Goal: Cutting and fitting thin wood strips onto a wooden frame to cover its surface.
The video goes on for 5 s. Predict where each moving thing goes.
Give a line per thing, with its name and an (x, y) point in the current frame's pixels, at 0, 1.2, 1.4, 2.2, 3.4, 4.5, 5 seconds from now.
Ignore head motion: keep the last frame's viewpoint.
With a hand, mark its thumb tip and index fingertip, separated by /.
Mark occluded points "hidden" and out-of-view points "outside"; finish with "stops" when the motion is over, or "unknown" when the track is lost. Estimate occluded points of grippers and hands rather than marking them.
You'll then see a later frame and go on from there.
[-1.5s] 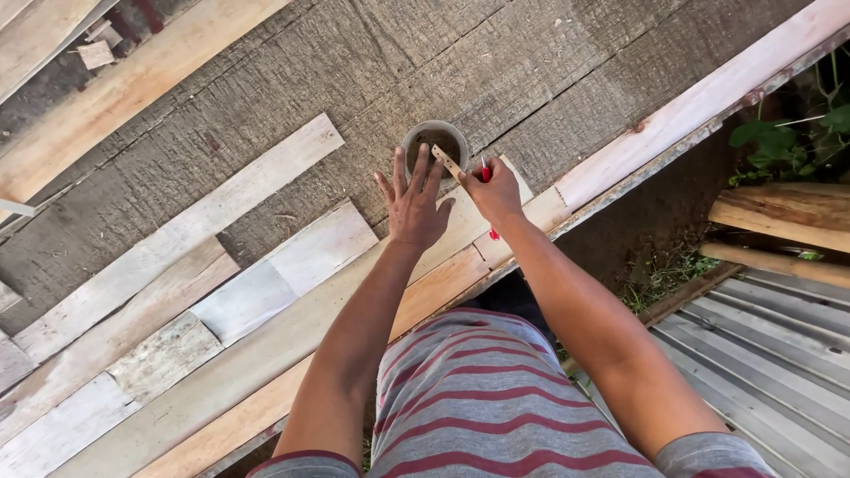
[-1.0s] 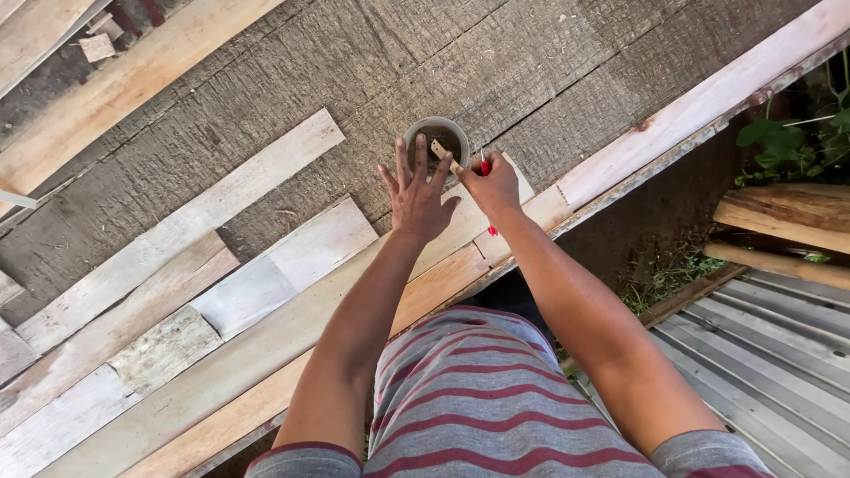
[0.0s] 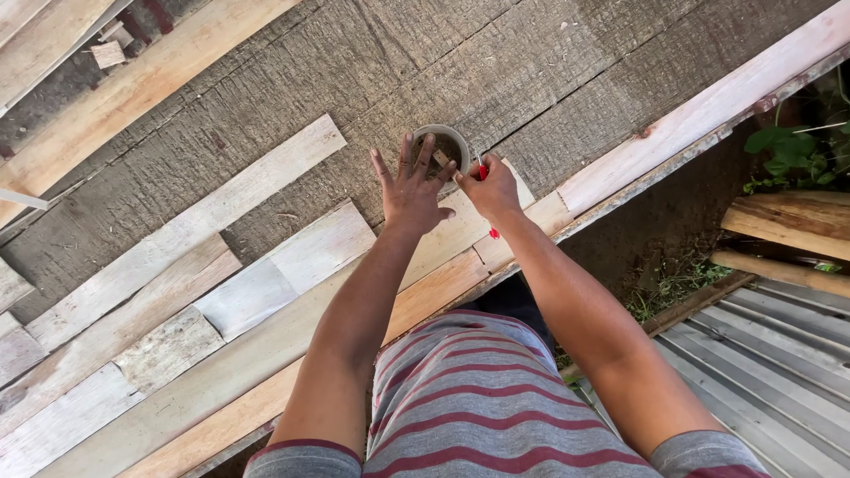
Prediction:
red utility knife: (485, 185) (510, 275) (511, 277) (512, 279) (517, 279) (514, 281) (526, 275)
small perforated paper tape strip: (445, 162) (480, 257) (481, 258) (487, 266) (493, 280) stops
left hand: (453, 213)/(451, 164) (447, 262)/(464, 234) (456, 268)/(473, 240) (478, 299)/(483, 254) (479, 306)/(480, 246) (479, 275)/(479, 248) (482, 275)/(481, 270)
right hand: (456, 177)/(469, 177) (484, 262)/(488, 260) (486, 265)/(489, 265) (486, 267)/(491, 268) (487, 270)/(496, 270) (485, 263)/(491, 262) (501, 263)/(508, 259)

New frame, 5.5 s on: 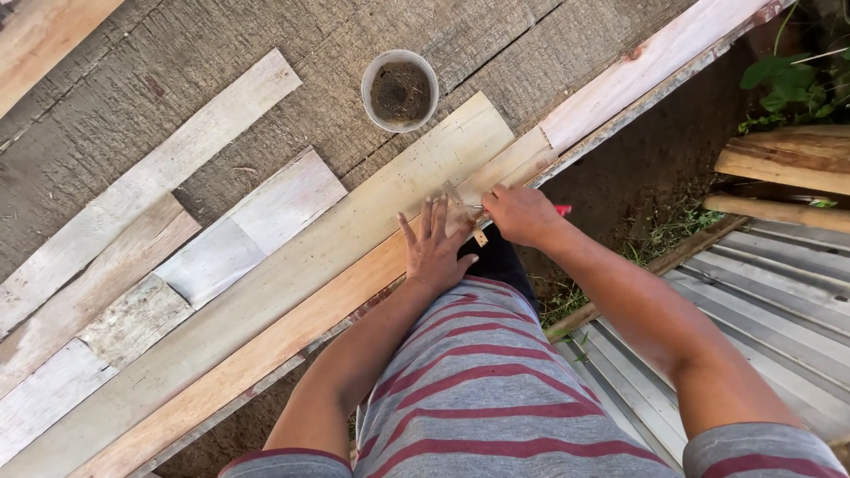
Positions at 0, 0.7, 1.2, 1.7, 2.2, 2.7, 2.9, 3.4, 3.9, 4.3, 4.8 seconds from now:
red utility knife: (521, 210) (527, 185) (496, 236) (517, 192) (507, 197) (519, 174) (521, 177) (531, 185) (529, 182) (476, 121) (452, 95)
small perforated paper tape strip: (475, 231) (475, 231) (476, 240) (495, 175) (486, 184) (499, 159) (501, 159) (484, 144) (466, 127) (451, 113) (394, 95)
left hand: (475, 259)/(471, 223) (472, 267)/(472, 224) (471, 264)/(473, 227) (469, 255)/(464, 204) (464, 265)/(466, 212) (468, 226)/(461, 176) (466, 224)/(460, 176) (464, 235)/(468, 184) (469, 232)/(469, 183) (448, 175)/(442, 170) (411, 142)/(405, 143)
right hand: (489, 213)/(491, 206) (497, 197)/(495, 195) (478, 242)/(477, 229) (494, 194)/(496, 186) (486, 203)/(491, 194) (506, 174)/(508, 161) (505, 174)/(508, 147) (505, 179)/(508, 146) (502, 176)/(505, 167) (455, 119)/(461, 110) (434, 102)/(447, 68)

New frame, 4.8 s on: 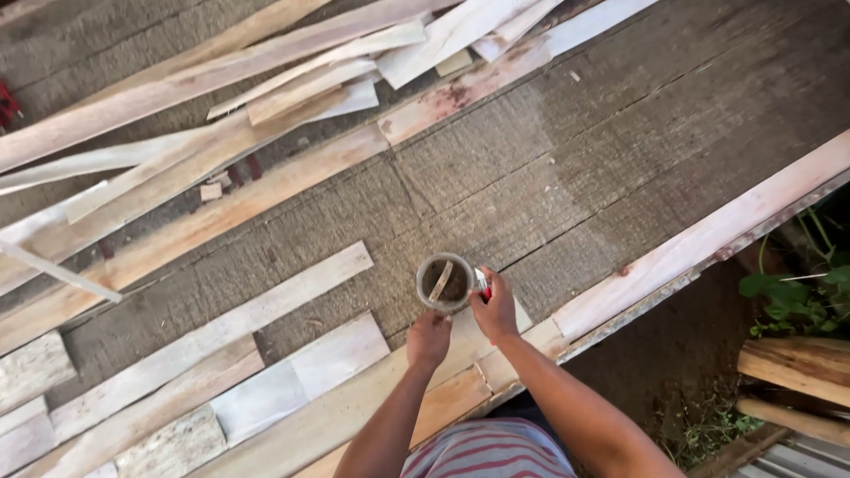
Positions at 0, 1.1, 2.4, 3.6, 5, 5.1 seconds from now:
red utility knife: (485, 288) (541, 267) (485, 58) (642, 251) (635, 259) (632, 256)
clear plastic cup: (445, 283) (394, 279) stops
small perforated paper tape strip: (441, 281) (392, 277) stops
long whitish wood veneer strip: (478, 19) (478, 19) outside (682, 169) (692, 188) (687, 190)
left hand: (450, 318)/(444, 317) (470, 272)/(476, 290) (438, 66)/(407, 81) (521, 285)/(510, 276) (545, 318)/(530, 275) (540, 315)/(526, 272)
right hand: (471, 291)/(483, 269) (518, 254)/(518, 251) (479, 35)/(484, 43) (626, 230)/(637, 227) (623, 267)/(614, 234) (622, 265)/(609, 232)

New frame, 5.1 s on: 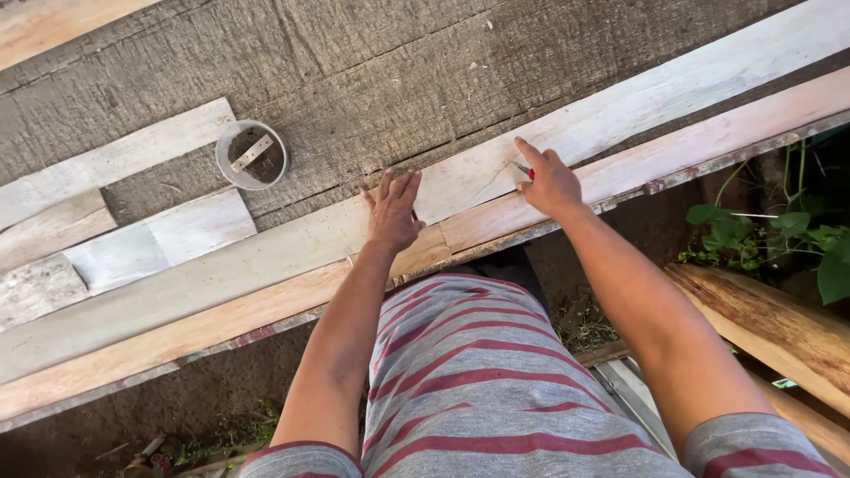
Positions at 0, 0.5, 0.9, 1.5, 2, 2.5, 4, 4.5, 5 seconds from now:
red utility knife: (535, 177) (542, 175) (533, 171) (731, 118) (766, 68) (775, 30) (646, 61) (628, 63) (616, 4)
long whitish wood veneer strip: (637, 104) (623, 104) (680, 84) (800, 41) (784, 41) outside outside outside outside
left hand: (421, 223)/(417, 173) (425, 229)/(409, 177) (460, 219)/(437, 170) (569, 180)/(555, 121) (583, 167)/(568, 112) (589, 140)/(574, 83) (586, 66)/(568, 49) (535, 55)/outside (528, 63)/(506, 3)
right hand: (521, 185)/(521, 143) (507, 192)/(502, 140) (515, 190)/(513, 139) (706, 128)/(695, 74) (731, 104)/(704, 53) (737, 66)/(711, 15) (640, 21)/(642, 24) (610, 35)/(616, 22) outside

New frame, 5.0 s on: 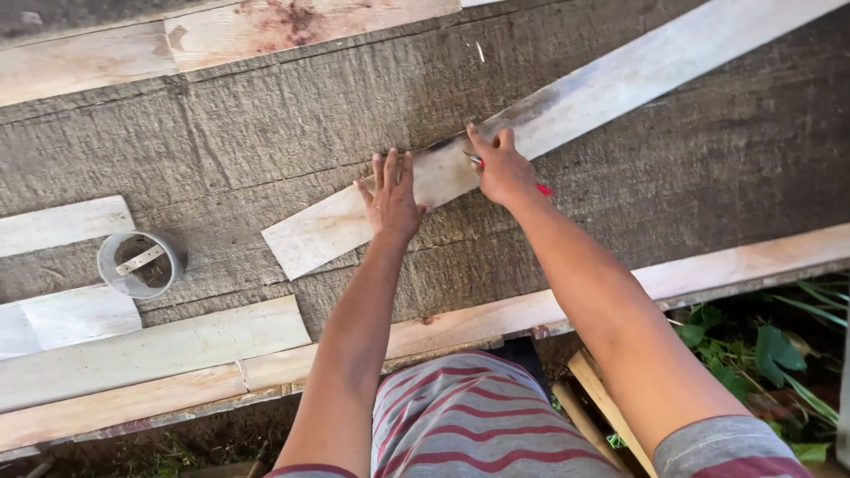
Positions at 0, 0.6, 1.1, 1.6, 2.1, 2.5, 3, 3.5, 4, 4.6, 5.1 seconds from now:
red utility knife: (507, 175) (504, 156) (517, 191) (520, 257) (505, 244) (488, 226) (487, 225) (501, 260) (509, 254) (488, 230) (486, 227)
long whitish wood veneer strip: (547, 117) (537, 120) (557, 157) (572, 189) stops
left hand: (424, 210)/(407, 155) (425, 207)/(408, 155) (432, 207)/(431, 205) (464, 266)/(458, 242) (471, 257)/(460, 208) (467, 259)/(467, 205) (470, 257)/(467, 206) (477, 263)/(471, 209) (476, 263)/(469, 209) stops
right hand: (474, 161)/(472, 129) (474, 153)/(464, 123) (497, 179)/(504, 180) (507, 256)/(514, 249) (500, 260)/(508, 246) (486, 244)/(493, 233) (488, 243)/(492, 236) (499, 282)/(506, 272) (502, 276)/(509, 271) (480, 248)/(492, 244) (478, 248)/(490, 242)

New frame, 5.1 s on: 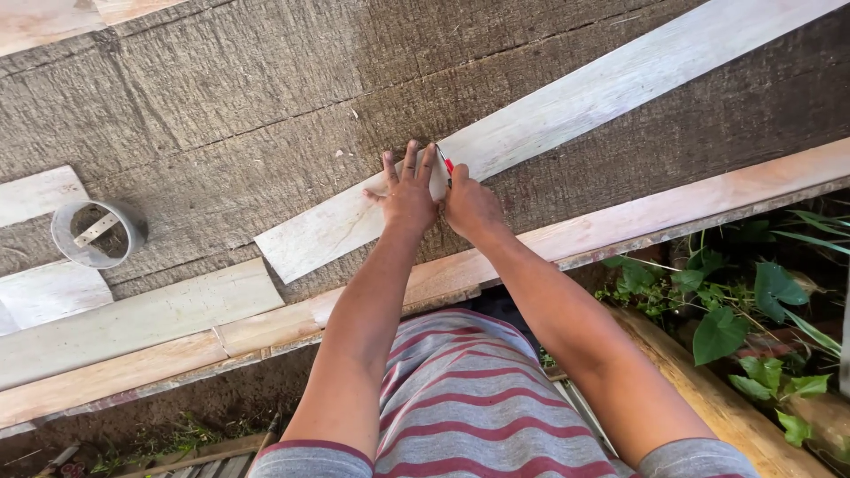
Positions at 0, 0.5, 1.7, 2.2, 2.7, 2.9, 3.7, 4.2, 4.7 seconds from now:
red utility knife: (450, 169) (456, 180) (462, 179) (449, 166) (460, 186) (464, 195) (483, 223) (457, 159) (429, 130)
long whitish wood veneer strip: (542, 118) (540, 121) (552, 119) (546, 117) (547, 119) (546, 123) (550, 118) (518, 77) (497, 62)
left hand: (437, 206)/(431, 149) (441, 206)/(430, 149) (445, 202)/(430, 149) (442, 201)/(432, 149) (445, 202)/(431, 148) (446, 202)/(431, 149) (443, 207)/(427, 150) (444, 167)/(424, 117) (384, 162)/(377, 104)
right hand: (443, 191)/(456, 185) (457, 206)/(462, 198) (462, 200)/(470, 193) (448, 186)/(458, 182) (468, 211)/(473, 194) (465, 220)/(475, 206) (478, 244)/(490, 239) (452, 174)/(461, 176) (422, 145)/(437, 145)

